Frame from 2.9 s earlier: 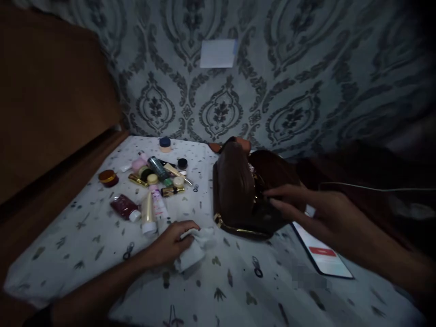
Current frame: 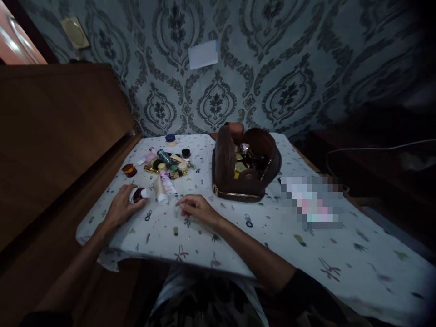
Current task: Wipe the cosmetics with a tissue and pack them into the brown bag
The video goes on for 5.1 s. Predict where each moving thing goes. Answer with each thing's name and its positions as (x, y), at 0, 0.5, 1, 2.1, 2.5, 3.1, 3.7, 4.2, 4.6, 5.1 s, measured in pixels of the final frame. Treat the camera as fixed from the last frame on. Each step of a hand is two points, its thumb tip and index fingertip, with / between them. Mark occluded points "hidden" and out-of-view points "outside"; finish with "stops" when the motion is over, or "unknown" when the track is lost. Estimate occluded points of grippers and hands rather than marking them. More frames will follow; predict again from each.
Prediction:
white tissue: (133, 194) (178, 192) (184, 193) (190, 194) (194, 197) (182, 197) (185, 196) (179, 196) (188, 197) (183, 201)
dark red bottle with white cap: (140, 194) (187, 193) (192, 193) (200, 194) (201, 196) (196, 195) (196, 193) (194, 195) (200, 191) (199, 188)
left hand: (146, 197)/(141, 190) (185, 197)/(184, 184) (190, 201)/(189, 185) (198, 197)/(201, 183) (199, 207)/(203, 184) (191, 193)/(192, 195) (194, 200)/(197, 184) (190, 192)/(188, 192) (197, 207)/(197, 180) (191, 195)/(195, 185)
right hand: (177, 205)/(176, 207) (184, 197)/(184, 184) (189, 191)/(191, 190) (203, 184)/(205, 187) (201, 185)/(200, 186) (199, 186)/(203, 190) (199, 186)/(200, 189) (193, 192)/(193, 192) (199, 187)/(199, 187) (198, 188)/(198, 186)

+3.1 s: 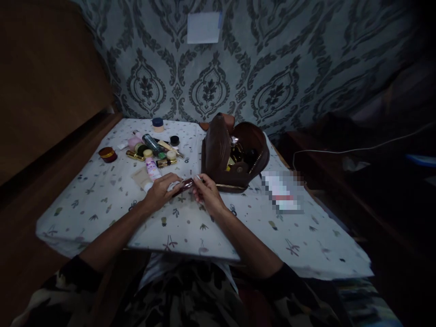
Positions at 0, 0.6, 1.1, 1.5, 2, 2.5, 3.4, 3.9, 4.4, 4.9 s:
left hand: (183, 183)/(183, 185) (185, 190)/(188, 174) (181, 182)/(179, 181) (188, 197)/(189, 170) (183, 186)/(187, 175) (187, 195)/(193, 172) (188, 196)/(192, 172) (185, 191)/(190, 173) (179, 176)/(183, 173) (182, 184)/(190, 171)
right hand: (192, 176)/(194, 180) (192, 177)/(191, 179) (186, 182)/(184, 182) (193, 178)/(190, 177) (192, 178)/(189, 175) (185, 184)/(186, 177) (186, 183)/(190, 178) (189, 182)/(189, 178) (191, 179)/(192, 178) (186, 183)/(187, 183)

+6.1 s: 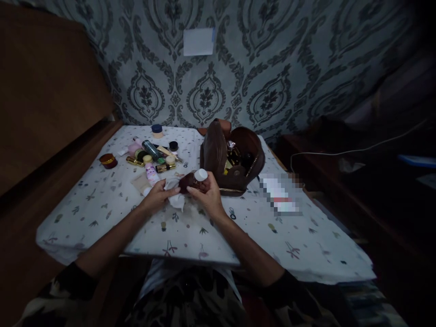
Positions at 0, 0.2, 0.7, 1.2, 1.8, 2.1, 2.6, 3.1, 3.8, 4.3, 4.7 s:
left hand: (182, 189)/(184, 179) (182, 192)/(184, 182) (181, 198)/(190, 181) (181, 194)/(189, 178) (172, 195)/(186, 178) (172, 198)/(189, 181) (166, 197)/(183, 175) (169, 198)/(185, 177) (170, 200)/(188, 178) (180, 202)/(190, 179) (184, 198)/(187, 177)
right hand: (187, 187)/(197, 177) (189, 186)/(199, 175) (185, 191)/(191, 177) (182, 196)/(187, 182) (185, 192)/(188, 184) (185, 192)/(192, 186) (186, 190)/(187, 185) (190, 185)/(194, 185) (192, 181)/(194, 179) (190, 184)/(194, 178) (197, 179)/(194, 178)

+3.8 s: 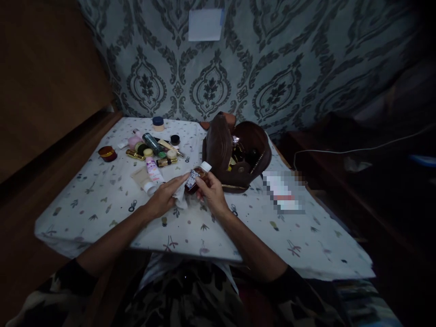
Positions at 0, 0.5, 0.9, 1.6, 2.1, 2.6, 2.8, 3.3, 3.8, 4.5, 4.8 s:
white tissue: (180, 195) (184, 191) (184, 197) (177, 200) (226, 197) (229, 196) (229, 196) (226, 196) (224, 200) stops
dark red bottle with white cap: (196, 179) (198, 182) (192, 181) (211, 192) (263, 143) (263, 147) (256, 154) (252, 162) (249, 164) (245, 167) (243, 166)
left hand: (171, 196)/(190, 174) (181, 198)/(192, 174) (186, 194)/(190, 173) (182, 195)/(191, 196) (220, 207)/(226, 174) (222, 202)/(234, 177) (222, 202)/(235, 178) (219, 203)/(235, 175) (217, 205)/(233, 178) (219, 205)/(232, 180) (222, 202)/(233, 180)
right hand: (194, 177)/(196, 175) (193, 180)/(196, 173) (200, 175)/(197, 174) (235, 184)/(226, 178) (273, 135)/(276, 131) (272, 141)/(271, 138) (262, 149)/(261, 148) (244, 158)/(263, 160) (254, 162)/(265, 161) (254, 162)/(253, 166) (249, 161)/(248, 162)

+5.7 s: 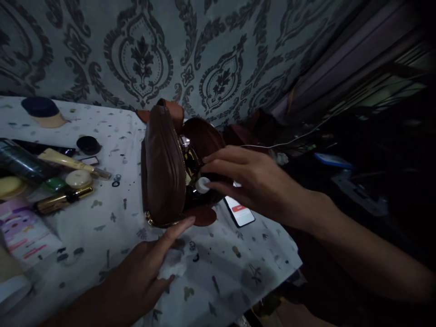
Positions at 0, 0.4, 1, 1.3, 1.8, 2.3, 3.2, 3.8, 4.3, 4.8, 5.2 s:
white tissue: (173, 264) (174, 261) (175, 269) (122, 307) (6, 157) outside (6, 194) (84, 229) (77, 206) (74, 202) outside
brown leather bag: (183, 167) (184, 167) (184, 168) (185, 174) (187, 183) stops
slim pale yellow tube: (72, 163) (72, 163) (72, 163) (72, 163) (72, 163) (72, 163) (77, 181) (83, 204) (75, 202) (80, 220) (80, 220)
left hand: (168, 269)/(185, 220) (164, 269)/(185, 220) (171, 283)/(185, 212) (133, 291)/(162, 247) (2, 176)/(35, 148) outside (64, 161)/(78, 161) (85, 228)/(90, 216) (86, 207)/(82, 208) (80, 206)/(79, 207) outside/(0, 167)
right hand: (209, 181)/(207, 182) (221, 191)/(222, 188) (224, 198)/(212, 192) (192, 255)/(196, 276) (73, 311)/(105, 311) (78, 293)/(110, 285) (80, 290)/(111, 283) (98, 268)/(102, 219) (89, 281)/(93, 234) (84, 287)/(87, 254) (84, 287)/(86, 258)

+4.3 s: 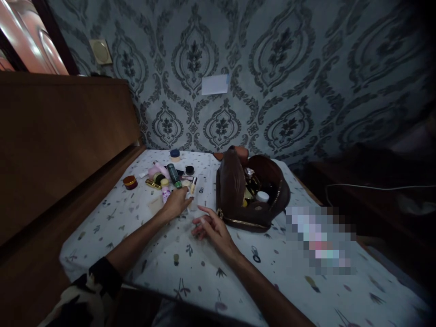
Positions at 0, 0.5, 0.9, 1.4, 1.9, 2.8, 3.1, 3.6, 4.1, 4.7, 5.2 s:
white tissue: (188, 195) (187, 193) (165, 173) (183, 168) (178, 165) (162, 186) (156, 197) (178, 192) (186, 215) (191, 225) (184, 220)
slim pale yellow tube: (192, 190) (193, 199) stops
small gold and black bottle: (181, 192) (181, 192) (181, 192) (181, 192) (181, 192) (181, 192) (181, 192) (188, 200) (196, 210) (199, 225) (198, 221)
left hand: (191, 197)/(190, 197) (189, 195)/(188, 197) (166, 176)/(170, 173) (181, 172)/(186, 165) (178, 169)/(183, 167) (164, 191)/(164, 186) (159, 198)/(160, 192) (178, 195)/(181, 190) (175, 213)/(190, 207) (177, 229)/(197, 218) (193, 222)/(196, 216)
right hand: (201, 217)/(197, 207) (199, 218)/(194, 214) (199, 218)/(193, 216) (198, 218)/(193, 217) (198, 218)/(193, 218) (197, 220)/(192, 220) (196, 220)/(191, 222) (196, 220)/(191, 222) (204, 217)/(202, 216) (202, 222)/(202, 223) (205, 218)/(202, 220)

